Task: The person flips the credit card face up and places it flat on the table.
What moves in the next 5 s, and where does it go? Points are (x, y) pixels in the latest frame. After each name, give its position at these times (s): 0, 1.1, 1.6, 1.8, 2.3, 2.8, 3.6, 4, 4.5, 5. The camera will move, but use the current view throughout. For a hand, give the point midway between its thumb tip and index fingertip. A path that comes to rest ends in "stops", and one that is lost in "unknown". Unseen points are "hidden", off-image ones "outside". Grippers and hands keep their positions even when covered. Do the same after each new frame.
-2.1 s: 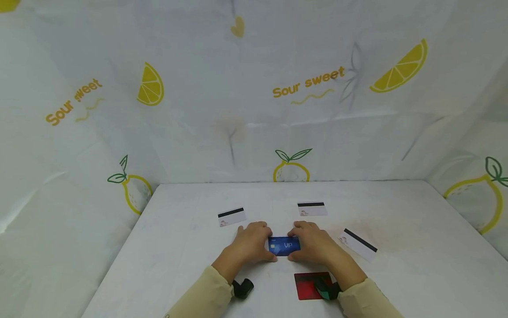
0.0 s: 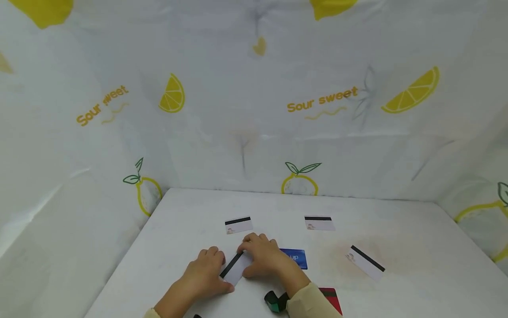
silver-white card with dark emblem: (235, 269) (236, 266) (238, 266) (238, 266) (238, 264) (238, 264) (238, 258) (236, 260) (238, 256) (233, 248)
left hand: (234, 280) (231, 273) (234, 267) (234, 267) (234, 266) (234, 268) (234, 262) (237, 265) (240, 260) (238, 258)
right hand: (244, 266) (247, 267) (248, 267) (249, 266) (247, 265) (248, 267) (247, 261) (236, 264) (239, 259) (235, 248)

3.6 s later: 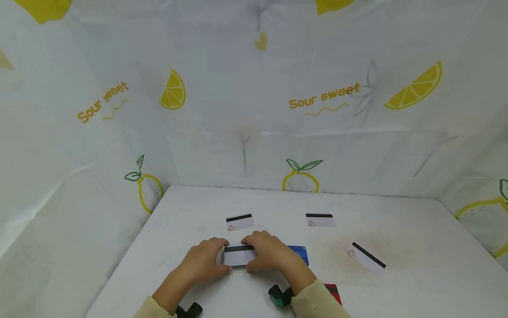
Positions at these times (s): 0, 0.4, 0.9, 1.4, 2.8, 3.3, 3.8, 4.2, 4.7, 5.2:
silver-white card with dark emblem: (240, 255) (238, 257) (240, 253) (235, 245) (237, 241) (242, 243) (242, 248) (241, 256) (240, 260) (239, 260)
left hand: (236, 259) (239, 261) (242, 257) (240, 254) (238, 249) (237, 250) (237, 254) (235, 261) (234, 266) (235, 266)
right hand: (248, 258) (238, 261) (241, 256) (237, 245) (241, 243) (248, 243) (250, 251) (254, 261) stops

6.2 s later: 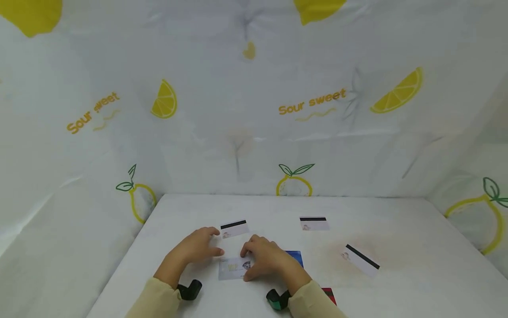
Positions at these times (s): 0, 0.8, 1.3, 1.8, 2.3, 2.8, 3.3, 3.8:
pale pink patterned card: (234, 229) (235, 230) (237, 235) (239, 234) (241, 235) (242, 236) (244, 232) (246, 230)
left hand: (227, 245) (231, 233) (234, 235) (236, 234) (237, 234) (238, 236) (241, 234) (248, 231)
right hand: (248, 271) (248, 259) (252, 231) (250, 232) (253, 237) (253, 239) (254, 236) (249, 231)

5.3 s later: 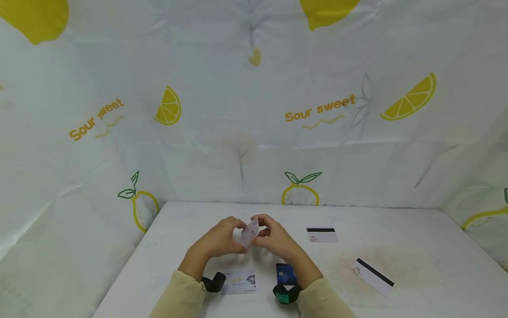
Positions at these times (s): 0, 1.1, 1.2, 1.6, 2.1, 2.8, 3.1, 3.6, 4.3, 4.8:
pale pink patterned card: (250, 233) (249, 236) (249, 236) (248, 243) (247, 248) (247, 248) (247, 248) (249, 248) (245, 248) (245, 248)
left hand: (252, 242) (246, 240) (246, 240) (245, 248) (244, 251) (244, 252) stops
right hand: (256, 231) (259, 237) (259, 239) (260, 247) (261, 252) (262, 252) (262, 252) (262, 252) (263, 248) (310, 235)

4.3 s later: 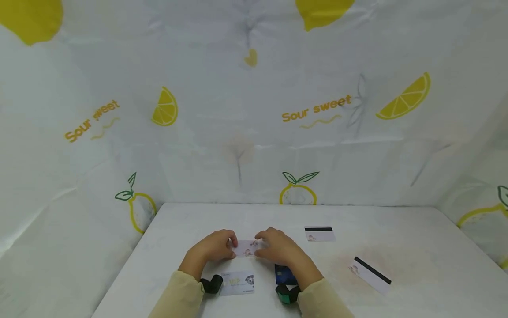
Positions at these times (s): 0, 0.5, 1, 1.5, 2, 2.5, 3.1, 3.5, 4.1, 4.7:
pale pink patterned card: (320, 234) (320, 234) (318, 235) (307, 244) (300, 246) (300, 246) (300, 248) (299, 247) stops
left hand: (241, 254) (239, 254) (242, 252) (280, 249) (294, 248) stops
right hand: (261, 248) (308, 234) (329, 238) (320, 245) (314, 246) (314, 248) (314, 250) (312, 247) stops

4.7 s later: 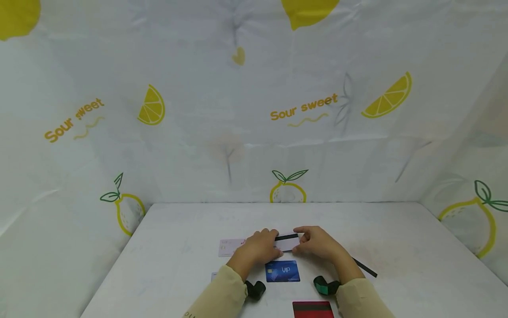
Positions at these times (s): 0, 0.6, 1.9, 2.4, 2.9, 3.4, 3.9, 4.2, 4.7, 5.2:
right hand: (299, 241) (298, 241) (292, 242) (291, 240) (292, 236) (293, 232) (293, 232) (293, 232) (297, 238) (300, 242)

